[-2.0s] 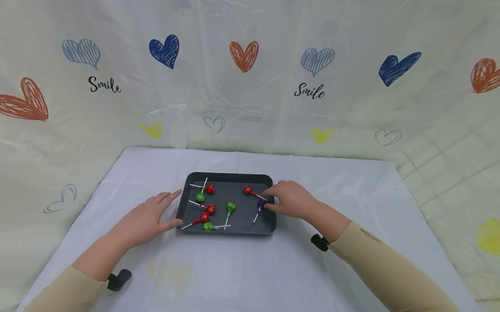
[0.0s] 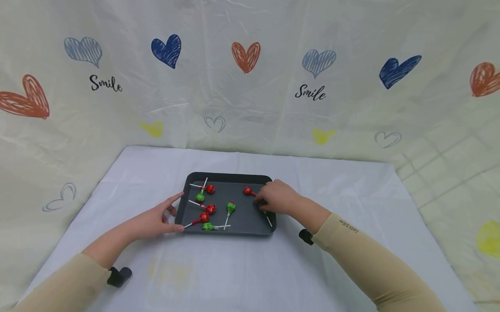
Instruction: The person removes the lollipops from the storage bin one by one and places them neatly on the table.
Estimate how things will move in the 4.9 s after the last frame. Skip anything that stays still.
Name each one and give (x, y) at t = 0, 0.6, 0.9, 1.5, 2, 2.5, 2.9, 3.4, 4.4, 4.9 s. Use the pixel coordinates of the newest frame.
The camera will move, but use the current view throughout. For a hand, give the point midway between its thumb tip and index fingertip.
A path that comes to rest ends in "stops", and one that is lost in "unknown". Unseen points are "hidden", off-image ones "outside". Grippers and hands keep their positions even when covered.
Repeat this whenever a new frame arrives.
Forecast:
purple lollipop: (261, 206) (262, 206) (261, 202) (281, 194) (294, 198) (293, 208) stops
right hand: (265, 207) (266, 209) (266, 203) (285, 193) (299, 199) (297, 208) (296, 202) (283, 194) (255, 190) (254, 192)

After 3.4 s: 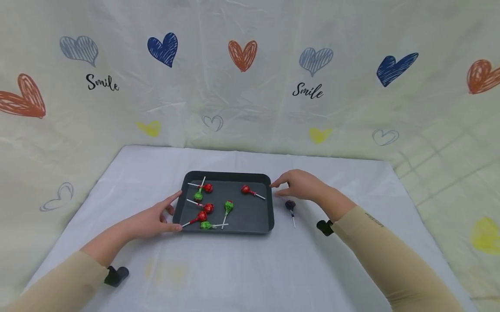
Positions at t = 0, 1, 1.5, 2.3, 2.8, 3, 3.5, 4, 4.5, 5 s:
red lollipop: (248, 191) (247, 190) (247, 191) (249, 195) (251, 189) (255, 187) (285, 194) (302, 201) (300, 206) (301, 207)
right hand: (281, 193) (253, 189) (252, 191) (252, 194) (255, 188) (260, 186) (292, 191) (307, 199) stops

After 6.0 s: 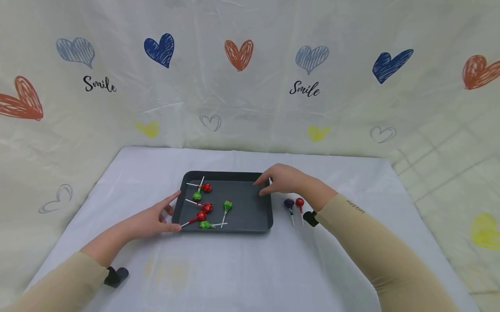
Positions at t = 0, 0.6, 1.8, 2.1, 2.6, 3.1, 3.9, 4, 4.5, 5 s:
green lollipop: (227, 207) (227, 207) (227, 208) (230, 205) (237, 198) (265, 192) (310, 203) (308, 203) stops
right hand: (264, 191) (240, 198) (232, 207) (235, 202) (242, 195) (271, 190) (317, 201) (316, 201) (310, 202) (311, 197)

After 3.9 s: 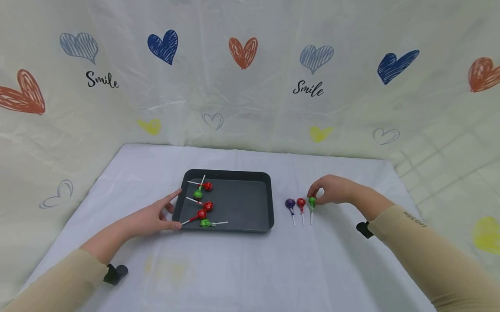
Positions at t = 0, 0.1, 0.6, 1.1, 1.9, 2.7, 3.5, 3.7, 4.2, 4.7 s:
green lollipop: (208, 224) (208, 224) (208, 224) (208, 224) (208, 224) (208, 224) (211, 223) (218, 220) (234, 212) (236, 213)
right hand: (319, 202) (318, 202) (312, 202) (313, 197) (268, 196) (228, 217) (230, 219) (237, 214) (251, 206) (252, 203)

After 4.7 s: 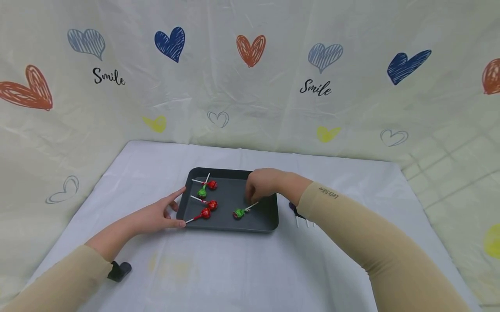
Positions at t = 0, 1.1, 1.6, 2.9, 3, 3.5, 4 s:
green lollipop: (241, 212) (245, 222) (243, 222) (254, 201) (258, 199) (302, 191) (326, 198)
right hand: (257, 202) (251, 224) (248, 225) (257, 202) (261, 199) (306, 193) (331, 199)

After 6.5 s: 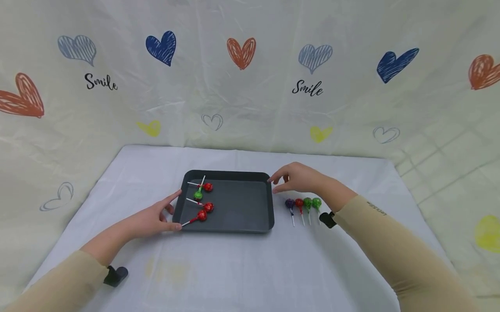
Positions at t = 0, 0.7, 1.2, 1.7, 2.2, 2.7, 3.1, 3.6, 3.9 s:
red lollipop: (207, 206) (207, 206) (207, 206) (206, 208) (217, 202) (234, 202) (241, 205) stops
right hand: (278, 189) (237, 195) (220, 205) (213, 210) (223, 204) (241, 205) (246, 204) stops

